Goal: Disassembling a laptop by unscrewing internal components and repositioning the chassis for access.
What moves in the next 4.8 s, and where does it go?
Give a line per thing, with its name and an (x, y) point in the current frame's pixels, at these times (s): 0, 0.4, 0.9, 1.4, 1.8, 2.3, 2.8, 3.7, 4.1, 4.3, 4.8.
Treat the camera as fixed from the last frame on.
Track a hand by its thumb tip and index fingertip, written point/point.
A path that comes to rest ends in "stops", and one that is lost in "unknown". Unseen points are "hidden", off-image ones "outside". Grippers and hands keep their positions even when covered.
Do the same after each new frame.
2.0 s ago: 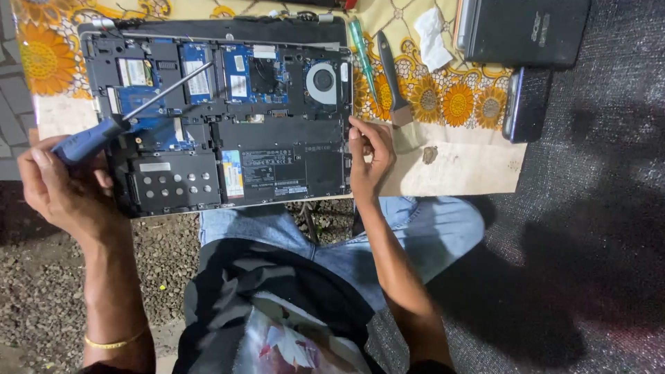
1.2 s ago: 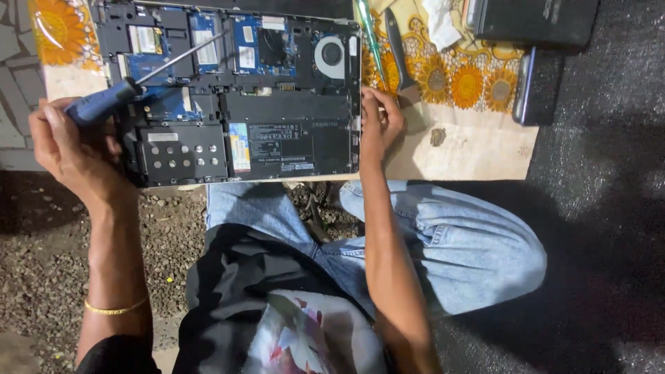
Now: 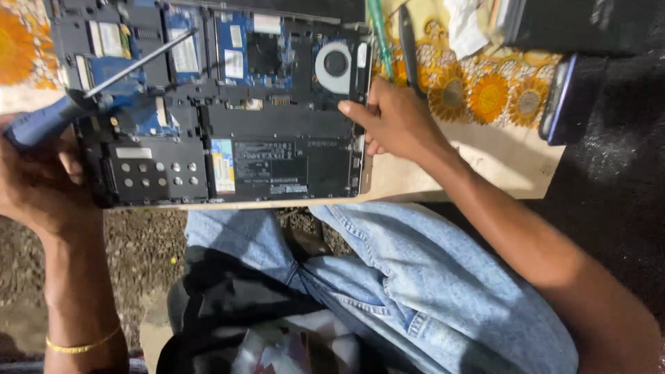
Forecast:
blue-handled screwdriver: (89, 95) (83, 93) (83, 95) (204, 158) (365, 242) (394, 243) (404, 236) hidden hidden hidden hidden
left hand: (1, 136)/(38, 127) (19, 143)/(58, 149) (12, 144)/(52, 130) unknown
right hand: (346, 108)/(371, 118) (348, 126)/(368, 131) (362, 130)/(370, 134) (361, 178)/(373, 178) (360, 180)/(371, 175) (359, 178)/(370, 172) (360, 181)/(373, 176) (441, 233)/(403, 208) (413, 240)/(398, 207) (435, 245)/(420, 219) (435, 260)/(422, 257)

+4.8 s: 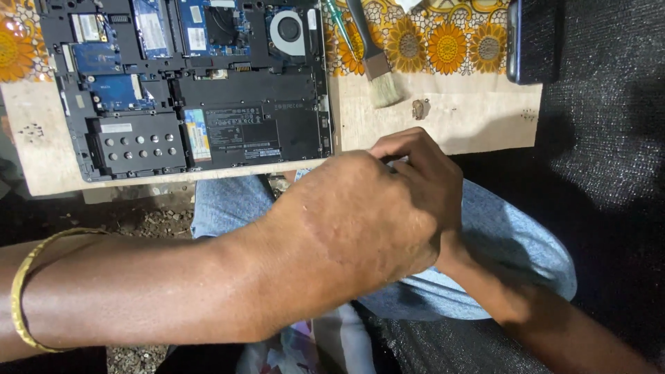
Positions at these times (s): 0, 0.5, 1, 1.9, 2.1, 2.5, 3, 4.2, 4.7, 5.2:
left hand: (375, 206)/(367, 238) (387, 177)/(389, 190) (399, 173)/(400, 175) (377, 175)/(386, 177) (364, 200)/(372, 206) (368, 196)/(369, 201) (374, 205)/(371, 225) (389, 173)/(427, 160) (360, 164)/(400, 161) (374, 168)/(410, 152)
right hand: (389, 169)/(373, 165) (380, 175)/(376, 167) (391, 163)/(382, 151) (393, 165)/(381, 161) (390, 173)/(377, 170) (388, 173)/(374, 169) (377, 182)/(365, 167) (370, 188)/(371, 135) (375, 188)/(371, 150) (366, 194)/(381, 132)

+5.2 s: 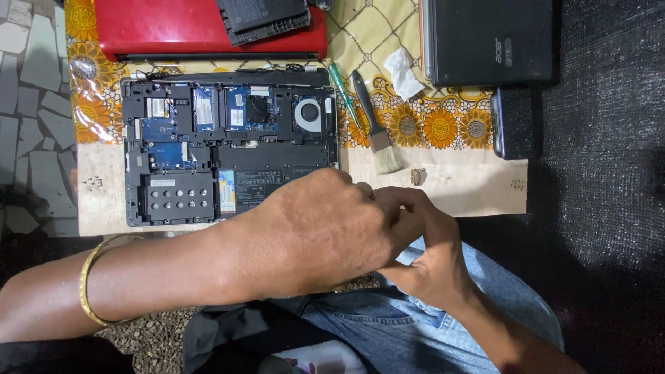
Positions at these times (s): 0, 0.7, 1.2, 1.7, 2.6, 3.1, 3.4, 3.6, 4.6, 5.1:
blue-handled screwdriver: hidden hidden hidden hidden hidden hidden hidden (257, 156) (217, 180) (203, 187)
left hand: (372, 231)/(401, 219) (369, 239)/(402, 210) (361, 220)/(400, 209) (366, 201)/(383, 199) unknown
right hand: (366, 251)/(379, 201) (366, 248)/(384, 198) (370, 244)/(384, 183) (370, 233)/(389, 222) (401, 174)/(408, 149) (423, 140)/(420, 158) (383, 168)/(399, 197) (380, 185)/(411, 213) (404, 148)/(398, 139) (361, 114)/(359, 115)

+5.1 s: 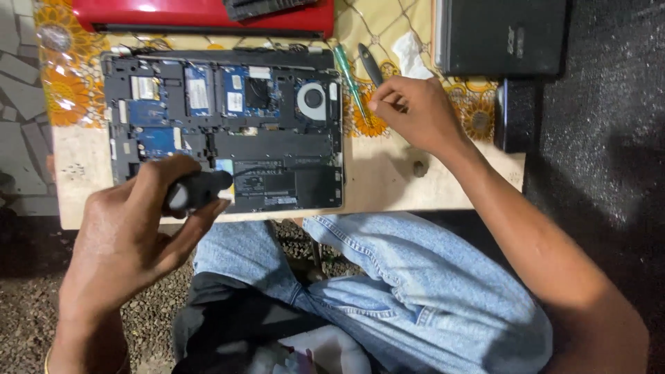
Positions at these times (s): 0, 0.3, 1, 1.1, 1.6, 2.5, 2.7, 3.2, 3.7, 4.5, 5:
blue-handled screwdriver: (210, 184) (187, 194) (204, 222) (205, 220) (204, 215) (238, 188) (240, 190) (235, 188) (250, 236) (267, 206) (290, 193)
left hand: (215, 214)/(190, 171) (168, 221)/(139, 197) (180, 255)/(172, 228) (180, 255)/(175, 225) (181, 246)/(176, 237) (237, 211)/(227, 200) (241, 208)/(228, 200) (238, 205)/(229, 202) (244, 253)/(236, 242) (260, 216)/(250, 210) (266, 202)/(272, 193)
right hand: (372, 105)/(370, 105) (307, 98)/(308, 97) (369, 85)/(366, 86) (375, 79)/(372, 79) (387, 79)/(387, 80) (351, 109)/(349, 103) (339, 129)/(337, 115) (328, 138)/(333, 115) (332, 132)/(335, 114) (326, 135)/(348, 146) (328, 134)/(351, 145)

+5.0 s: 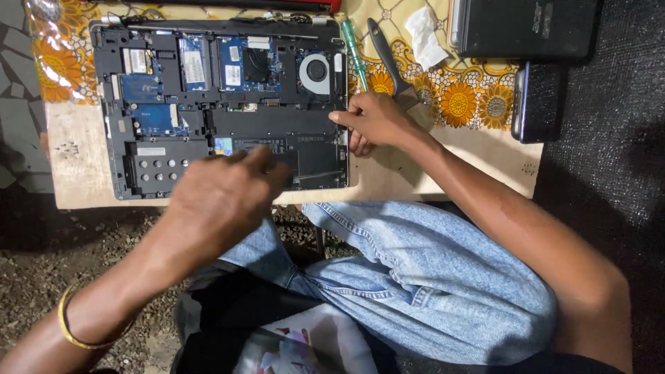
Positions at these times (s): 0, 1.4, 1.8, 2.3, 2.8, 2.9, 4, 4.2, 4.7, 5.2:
blue-handled screwdriver: (288, 179) (150, 190) (167, 132) (187, 68) (152, 92) (140, 103) (104, 192) (102, 191) stops
opened laptop with exposed internals: (222, 107) (222, 107) (222, 107) (222, 107) (221, 121) stops
left hand: (262, 187)/(270, 178) (146, 206)/(134, 186) (121, 104)/(130, 91) (148, 32)/(175, 36) (135, 93)/(147, 75) (127, 107)/(136, 86) (122, 190)/(118, 216) (121, 189)/(114, 221) (115, 189)/(118, 213) (112, 200)/(118, 194)
right hand: (331, 116)/(355, 129) (331, 117)/(354, 129) (329, 120)/(347, 135) (330, 122)/(352, 136) (331, 119)/(352, 136) (332, 119)/(353, 135) (289, 210)/(286, 147) stops

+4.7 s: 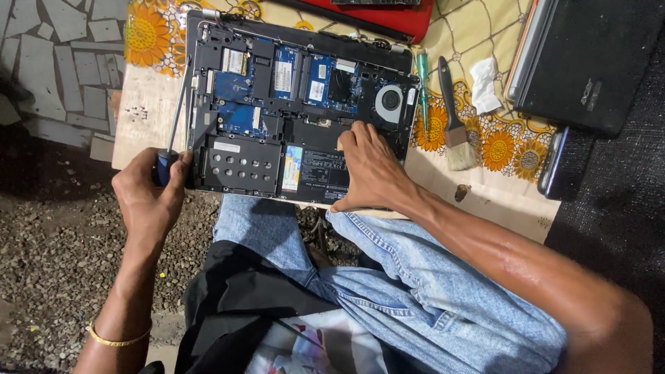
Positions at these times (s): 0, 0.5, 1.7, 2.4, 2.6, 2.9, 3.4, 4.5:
blue-handled screwdriver: (168, 153) (166, 155) (154, 174) (12, 193) (75, 178) (93, 135) (117, 138) (115, 109)
opened laptop with exposed internals: (299, 114) (299, 113) (294, 111) (297, 100) stops
left hand: (186, 155)/(176, 178) (179, 164)/(181, 159) (187, 194)/(170, 172) (10, 248)/outside (17, 173)/(11, 162) (63, 114)/(17, 110) (103, 128)/(50, 120) (98, 104)/(88, 81)
right hand: (335, 213)/(346, 153) (336, 211)/(343, 149) (337, 209)/(338, 146) (324, 196)/(337, 137) (319, 199)/(336, 136) (318, 200)/(336, 135) (318, 200)/(336, 135) (323, 204)/(340, 137)

